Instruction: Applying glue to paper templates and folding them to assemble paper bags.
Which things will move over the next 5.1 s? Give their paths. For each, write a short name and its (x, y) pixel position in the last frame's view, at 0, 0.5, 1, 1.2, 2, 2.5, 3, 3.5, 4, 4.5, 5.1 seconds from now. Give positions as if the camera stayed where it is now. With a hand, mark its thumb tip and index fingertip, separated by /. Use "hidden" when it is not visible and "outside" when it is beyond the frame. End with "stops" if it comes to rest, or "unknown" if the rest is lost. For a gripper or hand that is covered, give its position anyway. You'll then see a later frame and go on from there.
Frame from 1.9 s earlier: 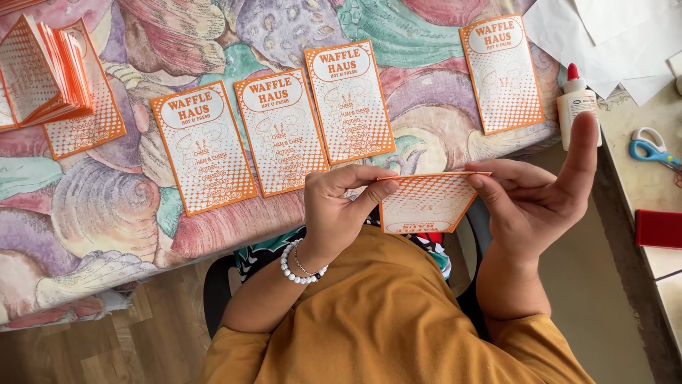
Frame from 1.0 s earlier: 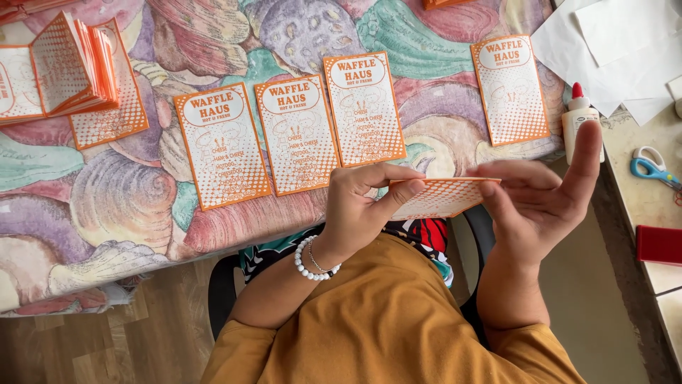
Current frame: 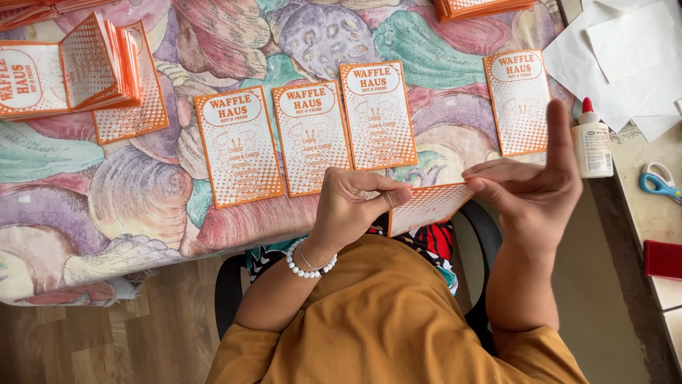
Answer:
orange and white Waffle Haus paper bag: (428, 206) (416, 203) (450, 191) (447, 187) (452, 190) (453, 196) (455, 191) (423, 168) (389, 164) (397, 179) (441, 217)
left hand: (411, 192)/(410, 188) (429, 224)/(423, 164) (399, 168)/(369, 192) (393, 168)/(384, 176) (391, 163)/(393, 159) (391, 166)/(393, 161) (396, 165)/(396, 162) (410, 168)/(412, 160) (351, 143)/(350, 143) (361, 165)/(360, 161) (365, 177)/(365, 168)
right hand: (468, 182)/(556, 108) (438, 202)/(510, 125) (502, 200)/(567, 129) (496, 177)/(564, 129) (511, 166)/(579, 129) (517, 170)/(585, 132) (517, 169)/(584, 127) (423, 172)/(430, 150) (536, 127)/(534, 133) (447, 162)/(445, 161) (437, 257)/(433, 187)

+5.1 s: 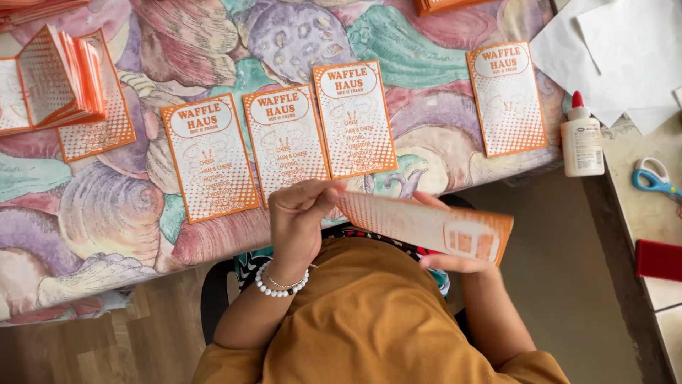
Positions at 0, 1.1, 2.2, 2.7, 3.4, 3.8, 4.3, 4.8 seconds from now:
orange and white Waffle Haus paper bag: (422, 226) (514, 90) stops
orange and white Waffle Haus paper bag: (355, 119) (356, 112) (409, 112) (418, 116) (416, 122) (414, 123) (389, 114) (379, 114)
white glue bottle with red cap: (582, 142) (582, 142) (582, 142) (582, 142) (625, 153) (536, 166) (391, 188) (385, 186)
left hand: (336, 192)/(337, 182) (364, 160)/(372, 169) (382, 191)/(370, 171) (380, 200)/(378, 176) (369, 206)/(376, 192) (367, 205)/(377, 188) (357, 200)/(372, 183) (353, 199)/(364, 186)
right hand: (419, 266)/(415, 194) (542, 94)/(565, 46) (470, 151)/(478, 135) (551, 140)/(598, 130) (600, 161)/(612, 164) unknown

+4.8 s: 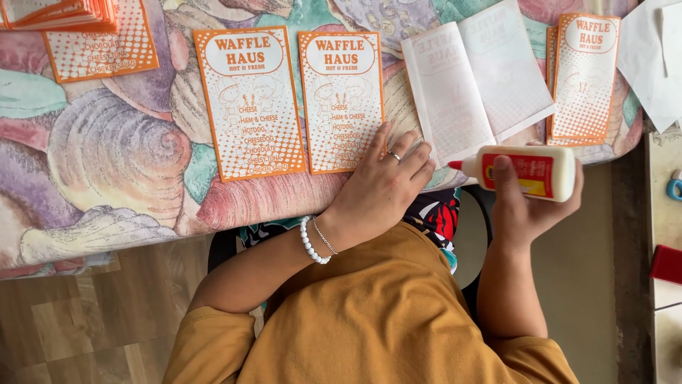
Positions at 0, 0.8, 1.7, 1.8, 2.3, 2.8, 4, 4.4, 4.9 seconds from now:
white glue bottle with red cap: (519, 172) (503, 171) (526, 165) (549, 158) (550, 161) (566, 159) (501, 183) (501, 185) (521, 180)
right hand: (501, 155)/(548, 153) (488, 157)/(537, 156) (514, 150)/(570, 156) (535, 138)/(583, 145) (539, 142)/(577, 153) (557, 140)/(595, 154) (490, 169)/(548, 172) (491, 171)/(550, 175) (513, 164)/(568, 175)

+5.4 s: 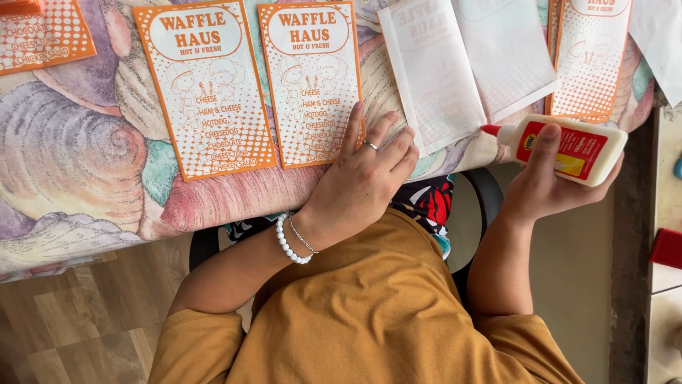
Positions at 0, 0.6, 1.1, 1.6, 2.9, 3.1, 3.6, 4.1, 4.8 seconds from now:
orange and white Waffle Haus paper bag: (468, 58) (481, 56) (452, 64) (485, 22) (454, 100) (461, 97) (449, 64) (449, 63) (447, 79)
white glue bottle with red cap: (562, 147) (606, 168) (628, 186) (642, 192) (523, 166) (487, 171) (488, 168) (485, 173) (471, 179)
left hand: (395, 165)/(412, 150) (428, 140)/(460, 114) (441, 28)/outside outside (407, 135)/(412, 127) (408, 147)/(402, 122) (403, 154)/(416, 82) (399, 155)/(413, 81) (397, 154)/(411, 84)
right hand: (554, 130)/(613, 146) (607, 152)/(653, 178) (640, 169)/(653, 172) (658, 178)/(668, 182) (503, 153)/(550, 149) (455, 161)/(509, 147) (464, 153)/(531, 147) (463, 158)/(529, 153) (447, 166)/(511, 161)

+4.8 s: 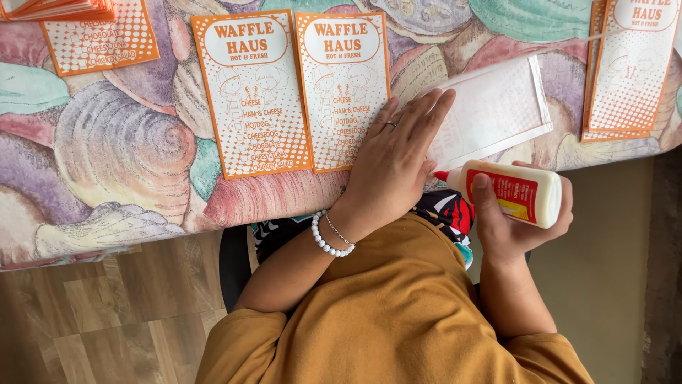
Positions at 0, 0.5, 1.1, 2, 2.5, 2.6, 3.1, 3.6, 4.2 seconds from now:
orange and white Waffle Haus paper bag: (486, 91) (483, 79) (480, 79) (484, 77) (485, 75) stops
white glue bottle with red cap: (504, 190) (516, 190) (552, 182) (574, 178) (584, 177) (586, 177) (595, 173) (613, 166) (555, 186)
right hand: (480, 176)/(547, 174) (492, 174)/(551, 176) (539, 163)/(606, 174) (564, 164)/(632, 189) (573, 161)/(643, 184) (573, 161)/(648, 186) (582, 159)/(657, 181) (614, 150)/(668, 170) (537, 173)/(612, 186)

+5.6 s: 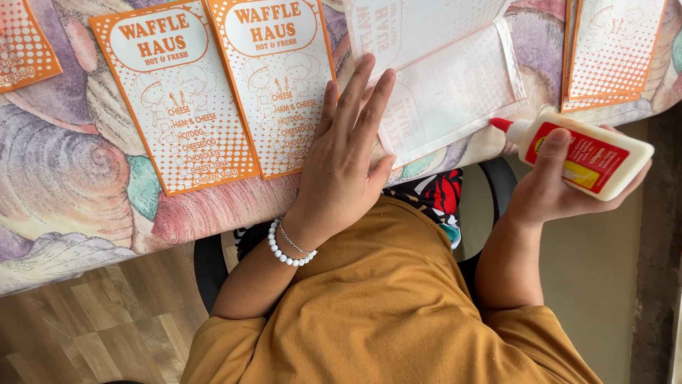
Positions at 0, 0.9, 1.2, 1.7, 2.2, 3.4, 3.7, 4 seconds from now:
orange and white Waffle Haus paper bag: (441, 51) (438, 52) (428, 59) (473, 52) (434, 31) (490, 158) (496, 185) (511, 214)
white glue bottle with red cap: (579, 153) (465, 185) (547, 178) outside outside stops
left hand: (391, 160)/(390, 77) (386, 156)/(386, 77) (385, 146)/(381, 107) (418, 91)/(434, 8) (395, 36)/outside (479, 185)/(478, 155) (489, 180)/(489, 146) (495, 211)/(491, 191)
right hand: (566, 134)/(644, 162) (444, 173)/(495, 166) (579, 178)/(574, 155) outside outside (529, 148)/(610, 125) (503, 186)/(639, 131) (548, 199)/outside

